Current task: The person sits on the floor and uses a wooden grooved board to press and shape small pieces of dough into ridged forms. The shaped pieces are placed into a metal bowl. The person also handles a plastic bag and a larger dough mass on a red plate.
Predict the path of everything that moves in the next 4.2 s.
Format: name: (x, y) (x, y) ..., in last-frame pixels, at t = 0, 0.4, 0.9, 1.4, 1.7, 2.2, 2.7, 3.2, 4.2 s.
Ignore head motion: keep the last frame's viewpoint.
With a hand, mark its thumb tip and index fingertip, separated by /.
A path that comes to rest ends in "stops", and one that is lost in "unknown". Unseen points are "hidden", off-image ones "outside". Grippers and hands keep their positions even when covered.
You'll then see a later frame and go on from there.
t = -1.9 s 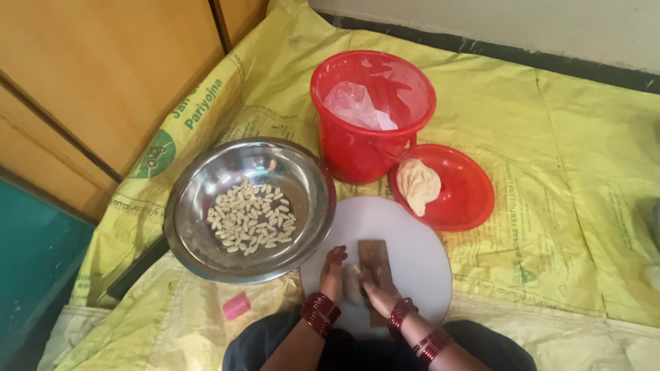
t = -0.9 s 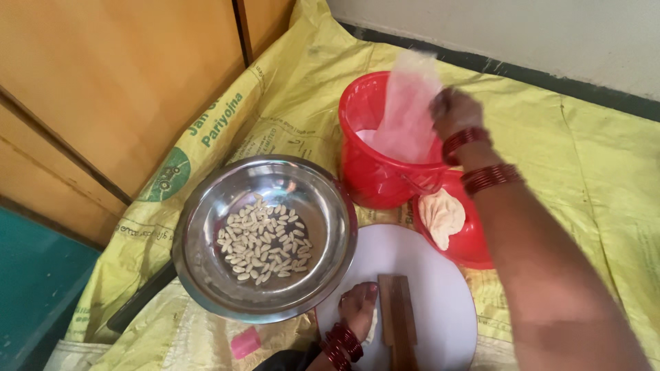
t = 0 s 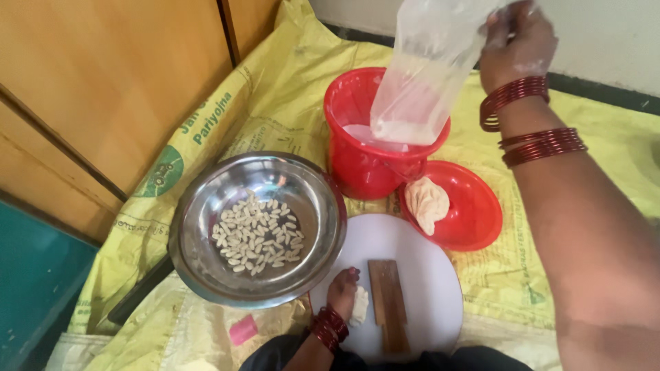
clear plastic bag: (425, 70) (441, 137) (406, 222) (377, 225) stops
large dough mass: (427, 203) (427, 203) (427, 203) (427, 203) (427, 203) (428, 197) (415, 179) (440, 200) (501, 268)
left hand: (351, 271)/(355, 272) (339, 274)/(347, 275) (331, 282)/(335, 282) (331, 287)/(331, 282) (344, 290)/(344, 298) (387, 306)/(389, 304) (384, 298)/(391, 298) (392, 294)/(389, 292) (397, 301)/(409, 278)
right hand: (507, 12)/(501, 18) (519, 66)/(517, 75) (429, 200)/(433, 209) (419, 245)/(415, 250) (417, 290)/(417, 288) (423, 212)/(438, 204) (403, 189)/(421, 175) (445, 208)/(464, 206) (511, 239)/(490, 227)

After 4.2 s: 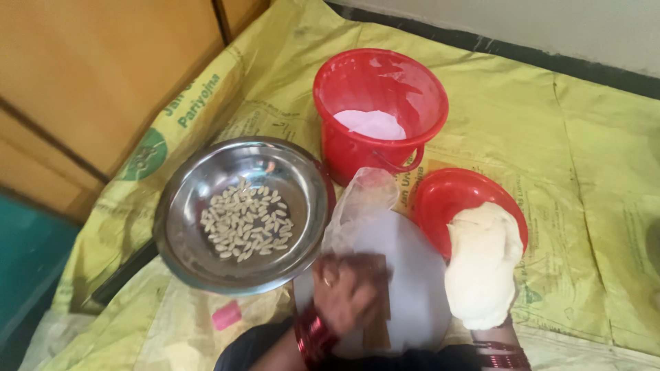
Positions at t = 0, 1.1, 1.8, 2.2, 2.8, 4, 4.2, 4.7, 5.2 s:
clear plastic bag: (361, 206) (361, 206) (361, 206) (343, 247) (349, 259) (363, 259) (363, 268) (412, 229) (466, 214)
large dough mass: (482, 264) outside outside (389, 338) (368, 312) (342, 303) (353, 301) (402, 262) (461, 229)
left hand: (374, 293)/(385, 270) (378, 289)/(392, 240) (387, 325)/(414, 275) (365, 289)/(378, 242) (356, 288)/(367, 249) (334, 251)/(340, 214) (361, 266)/(366, 232) (319, 286)/(305, 256) (323, 288)/(315, 256)
right hand: (498, 234)/(479, 221) (448, 308)/(420, 292) (430, 281)/(411, 279) (415, 258)/(389, 257) (380, 262)/(367, 266) (400, 267)/(411, 240) (367, 265)/(365, 243) (441, 183)/(430, 198) (492, 181)/(482, 190)

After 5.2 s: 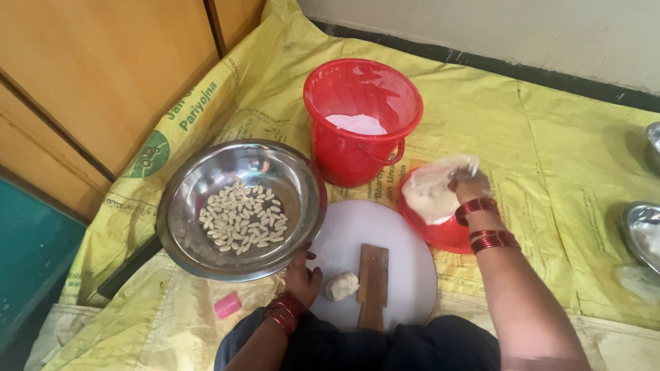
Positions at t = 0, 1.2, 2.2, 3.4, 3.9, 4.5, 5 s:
clear plastic bag: (437, 190) (411, 198) stops
large dough mass: (431, 197) (404, 202) stops
wooden grooved board: (372, 285) (372, 285) (369, 286) (363, 280) (356, 280) stops
red plastic plate: (447, 211) (449, 207) (432, 195) stops
left hand: (317, 271)/(309, 243) (317, 272)/(311, 244) (317, 279)/(320, 260) (323, 269)/(331, 261) (342, 280)/(342, 269) (322, 264)/(342, 268) (315, 264)/(350, 264)
right hand: (462, 167)/(454, 176) (462, 245)/(492, 248) (361, 271)/(380, 235) (367, 291)/(377, 268) (359, 279)/(354, 275) (375, 263)/(363, 277) (351, 272)/(358, 263)

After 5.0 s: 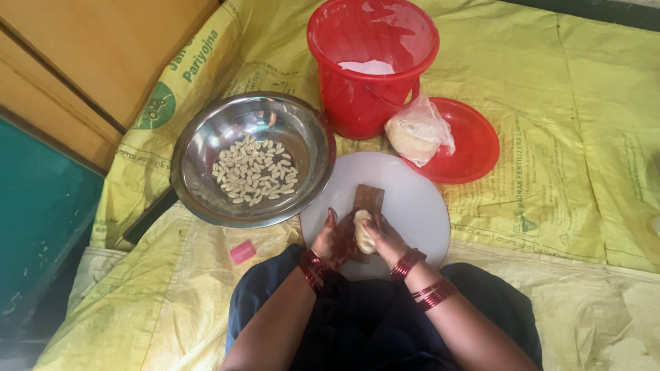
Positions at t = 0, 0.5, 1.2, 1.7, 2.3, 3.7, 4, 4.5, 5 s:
small dough piece: (364, 232) (384, 229) (397, 237) (373, 226) (339, 236) (378, 231) (370, 243) (378, 237) (388, 234)
left hand: (327, 208)/(362, 209) (321, 203)/(355, 205) (325, 203)/(346, 205) (333, 207)/(357, 204) (331, 209)/(350, 216) (346, 215)/(373, 220) (361, 236)/(352, 234) (357, 233)/(368, 228) (345, 219)/(356, 218)
right hand: (364, 216)/(371, 209) (375, 220)/(374, 204) (408, 195)/(395, 219) (405, 201)/(390, 199) (370, 219)/(358, 206) (391, 204)/(370, 211) (360, 228)/(359, 220) (385, 202)/(373, 216) (409, 193)/(385, 209)

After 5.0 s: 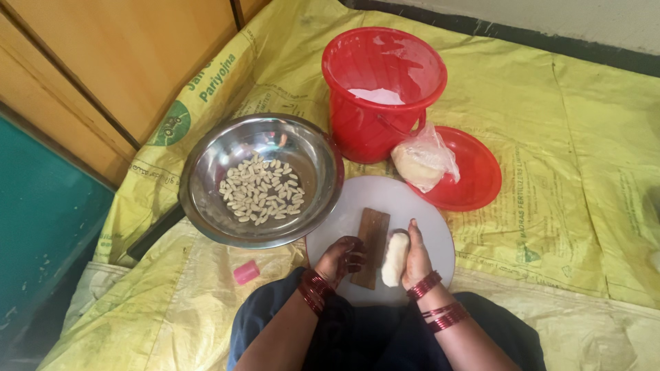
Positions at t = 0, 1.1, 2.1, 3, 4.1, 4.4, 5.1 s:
small dough piece: (394, 259) (345, 258) (386, 257) (344, 261) (349, 270) (346, 265) (342, 251)
left hand: (351, 242)/(361, 241) (343, 232)/(354, 245) (344, 236)/(360, 243) (329, 232)/(346, 246) (350, 253)/(370, 250) (362, 255)/(363, 239) (318, 230)/(343, 238)
right hand: (415, 218)/(391, 234) (385, 234)/(369, 239) (397, 223)/(386, 248) (376, 246)/(359, 231) (365, 262)/(365, 256) (382, 250)/(375, 248) (354, 264)/(358, 250)

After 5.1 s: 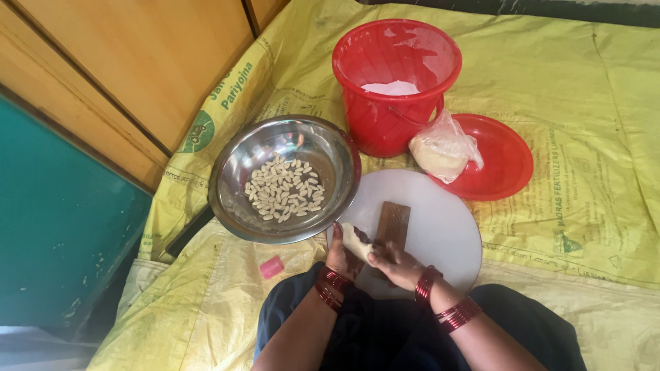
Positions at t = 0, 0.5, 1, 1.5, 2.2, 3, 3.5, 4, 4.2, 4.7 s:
small dough piece: (357, 242) (375, 251) (370, 264) (379, 250) (411, 254) (362, 246) (359, 256) (367, 260) (380, 259) (391, 252)
left hand: (332, 223)/(358, 230) (370, 236)/(377, 226) (352, 233)/(387, 240) (329, 226)/(361, 219) (345, 222)/(377, 230) (353, 227)/(365, 232) (351, 225)/(360, 240) (346, 226)/(370, 240) (353, 231)/(386, 233) (338, 224)/(370, 221)
right hand: (368, 255)/(374, 241) (382, 263)/(378, 229) (366, 280)/(364, 233) (376, 241)/(371, 234) (427, 209)/(413, 230) (386, 238)/(368, 226) (412, 217)/(402, 230) (392, 228)/(392, 224) (387, 230)/(384, 231) (383, 236)/(379, 231)

